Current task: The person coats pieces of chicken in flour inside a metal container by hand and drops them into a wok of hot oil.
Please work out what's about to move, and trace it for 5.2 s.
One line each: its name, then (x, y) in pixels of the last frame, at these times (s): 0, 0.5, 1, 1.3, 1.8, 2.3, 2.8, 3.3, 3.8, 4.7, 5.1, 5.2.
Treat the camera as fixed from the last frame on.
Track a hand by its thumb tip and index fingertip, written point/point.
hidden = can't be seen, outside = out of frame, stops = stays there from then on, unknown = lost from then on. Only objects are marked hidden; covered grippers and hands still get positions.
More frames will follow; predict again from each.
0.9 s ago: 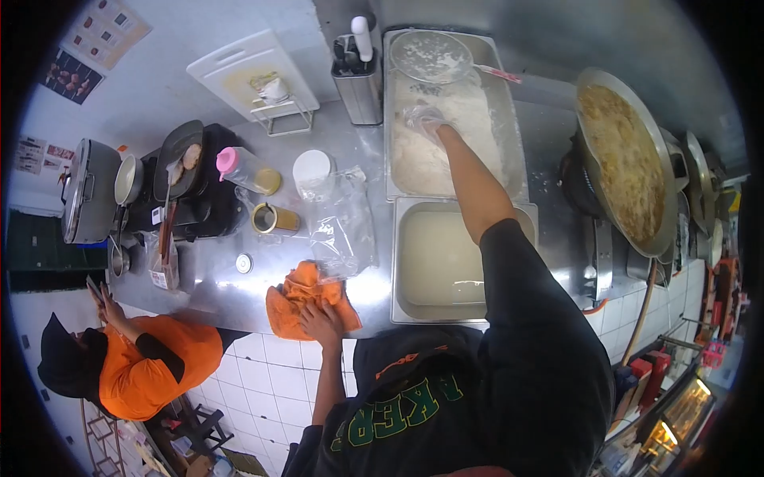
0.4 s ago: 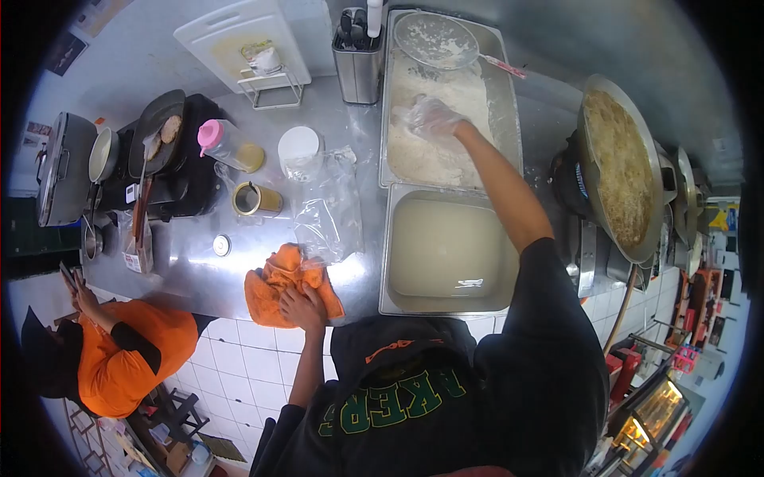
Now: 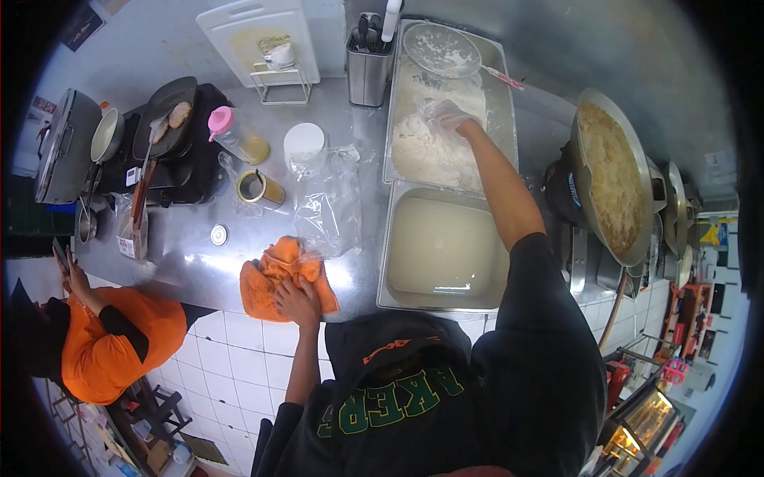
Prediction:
flour-coated chicken piece: (426, 113) hidden hidden hidden hidden (588, 123) (622, 215) hidden hidden hidden hidden hidden
left hand: (302, 277)/(288, 278) (302, 278)/(288, 279) (303, 280)/(289, 279) (304, 279)/(291, 281) (304, 281)/(291, 284) (304, 281)/(290, 284) (298, 275)/(287, 278) (296, 274)/(289, 276) (302, 287)/(287, 285) (319, 277)/(309, 277) stops
right hand: (420, 120)/(419, 121) (432, 113)/(434, 109) (476, 114)/(480, 111) (483, 128)/(477, 130) (491, 131)/(478, 132) (610, 133)/(597, 116) (641, 205)/(643, 199) (663, 131)/(667, 146) (457, 165)/(462, 164) (420, 137)/(418, 132) (468, 133)/(470, 128) (477, 141)/(476, 134)

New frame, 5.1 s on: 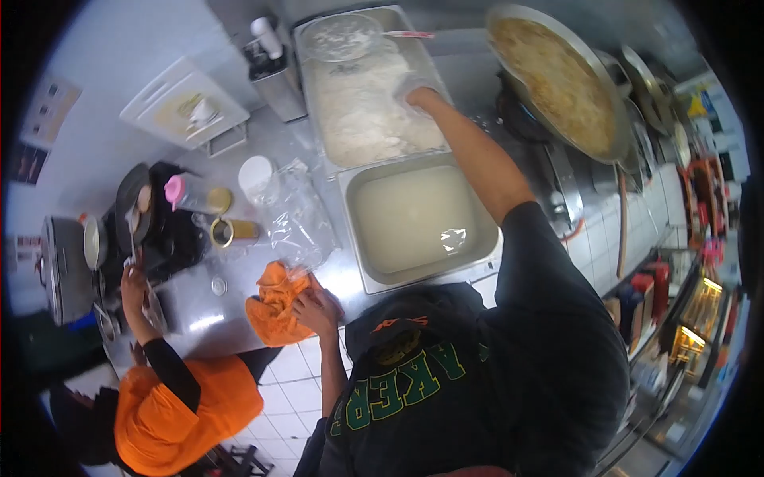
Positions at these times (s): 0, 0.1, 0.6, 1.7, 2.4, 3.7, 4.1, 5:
flour-coated chicken piece: hidden hidden hidden hidden hidden (539, 41) (544, 86) (551, 102)
left hand: (318, 292)/(307, 294) (316, 291)/(306, 293) (315, 293)/(305, 294) (312, 299)/(303, 298) (346, 377)/(341, 381) (339, 333)/(339, 335) (343, 338)/(343, 339) (368, 372)/(370, 372)
right hand: (395, 100)/(396, 95) (403, 103)/(402, 98) (588, 71)/(590, 69) (387, 146)/(389, 139) (388, 122)/(384, 110) (568, 53)/(568, 46) (548, 61)/(563, 70) (379, 146)/(363, 132)

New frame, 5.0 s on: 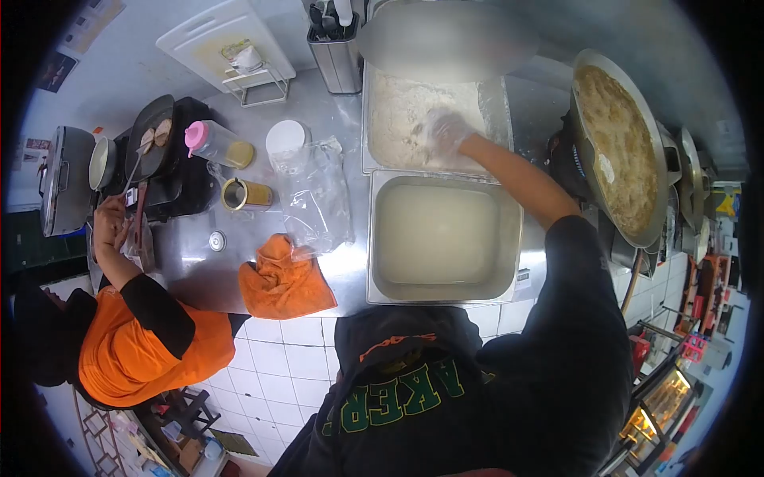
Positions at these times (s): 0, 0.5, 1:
left hand: (341, 362)/(342, 362) (338, 367)/(340, 367) (375, 392)/(375, 390)
right hand: (424, 152)/(412, 131) (431, 109)/(428, 106) (396, 78)/(399, 79)

